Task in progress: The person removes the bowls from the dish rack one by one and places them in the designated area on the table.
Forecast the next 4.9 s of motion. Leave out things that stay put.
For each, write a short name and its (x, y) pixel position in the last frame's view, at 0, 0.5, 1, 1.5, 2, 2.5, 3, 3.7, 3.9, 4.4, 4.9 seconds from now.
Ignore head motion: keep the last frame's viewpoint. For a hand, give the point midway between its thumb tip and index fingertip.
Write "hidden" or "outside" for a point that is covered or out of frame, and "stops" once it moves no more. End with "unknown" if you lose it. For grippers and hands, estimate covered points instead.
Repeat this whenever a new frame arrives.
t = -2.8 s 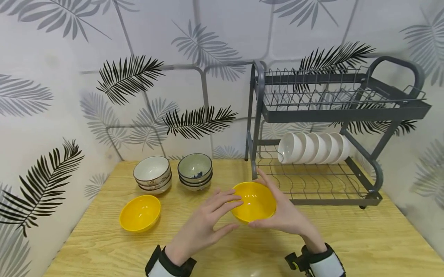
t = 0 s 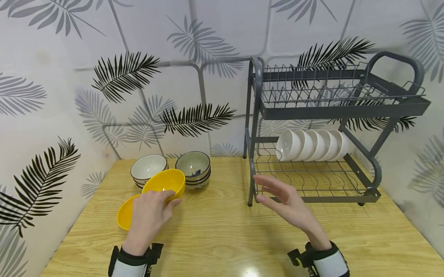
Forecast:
yellow bowl: (164, 187) (143, 194) (138, 205) stops
left hand: (182, 198) (168, 197) (161, 206) (162, 208) (182, 191) (208, 185) stops

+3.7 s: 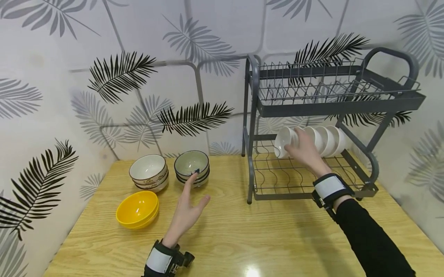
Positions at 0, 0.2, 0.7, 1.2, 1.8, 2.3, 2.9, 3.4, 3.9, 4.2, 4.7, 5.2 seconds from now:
white bowl: (285, 142) (285, 142) (285, 142) (284, 143) (283, 141) (283, 140) (283, 135) (282, 140) (284, 146) (286, 149) (275, 174) (261, 192)
right hand: (286, 136) (286, 134) (282, 131) (280, 133) (273, 133) (273, 129) (280, 115) (288, 126) unknown

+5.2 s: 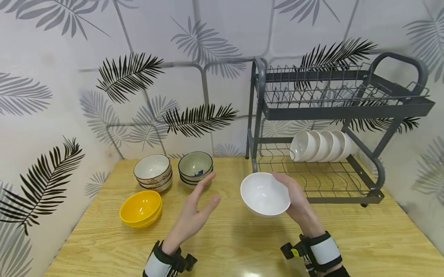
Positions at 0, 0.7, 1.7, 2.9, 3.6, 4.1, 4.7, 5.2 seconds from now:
white bowl: (266, 195) (255, 208) (239, 204) (201, 207) (197, 206) stops
left hand: (219, 181) (247, 214) (241, 223) (215, 214) (212, 214) (212, 214) (222, 203) (226, 199)
right hand: (267, 171) (252, 183) (248, 178) (255, 173) (255, 174) (255, 174) (264, 171) (274, 164)

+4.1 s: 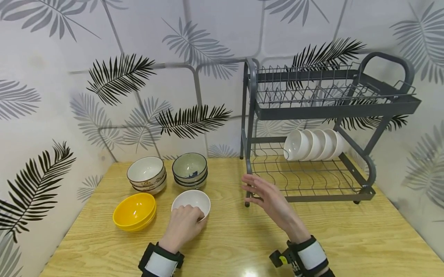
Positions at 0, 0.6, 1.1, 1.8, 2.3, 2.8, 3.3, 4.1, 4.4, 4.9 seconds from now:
left hand: (207, 215) (216, 203) (220, 200) stops
right hand: (249, 174) (257, 171) (268, 163) (277, 150) (283, 146) stops

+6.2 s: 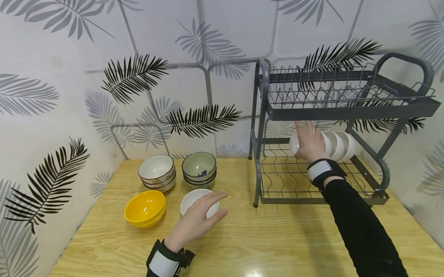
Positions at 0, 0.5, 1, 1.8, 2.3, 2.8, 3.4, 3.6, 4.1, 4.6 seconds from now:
white bowl: (302, 144) (299, 144) (297, 148) (296, 161) (290, 178) (271, 194) (258, 209) (257, 213) (255, 216) (253, 218)
right hand: (291, 139) (290, 138) (292, 141) (294, 153) (287, 168) (269, 183) (256, 196) (255, 200) (255, 202) (254, 204)

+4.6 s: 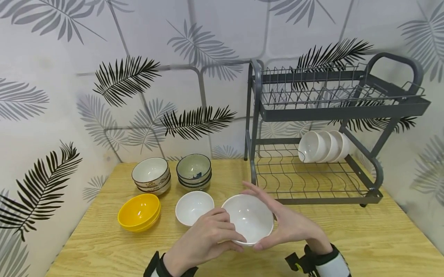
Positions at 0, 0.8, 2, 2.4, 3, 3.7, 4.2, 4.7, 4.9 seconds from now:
white bowl: (247, 219) (235, 211) (196, 198) (194, 201) (194, 207) stops
left hand: (244, 239) (236, 230) (213, 209) (212, 210) (212, 211) (212, 213) (213, 212) (215, 201) (217, 197)
right hand: (248, 206) (255, 200) (257, 198) (257, 199) (257, 199) (257, 198) (263, 183) (274, 176) (279, 172)

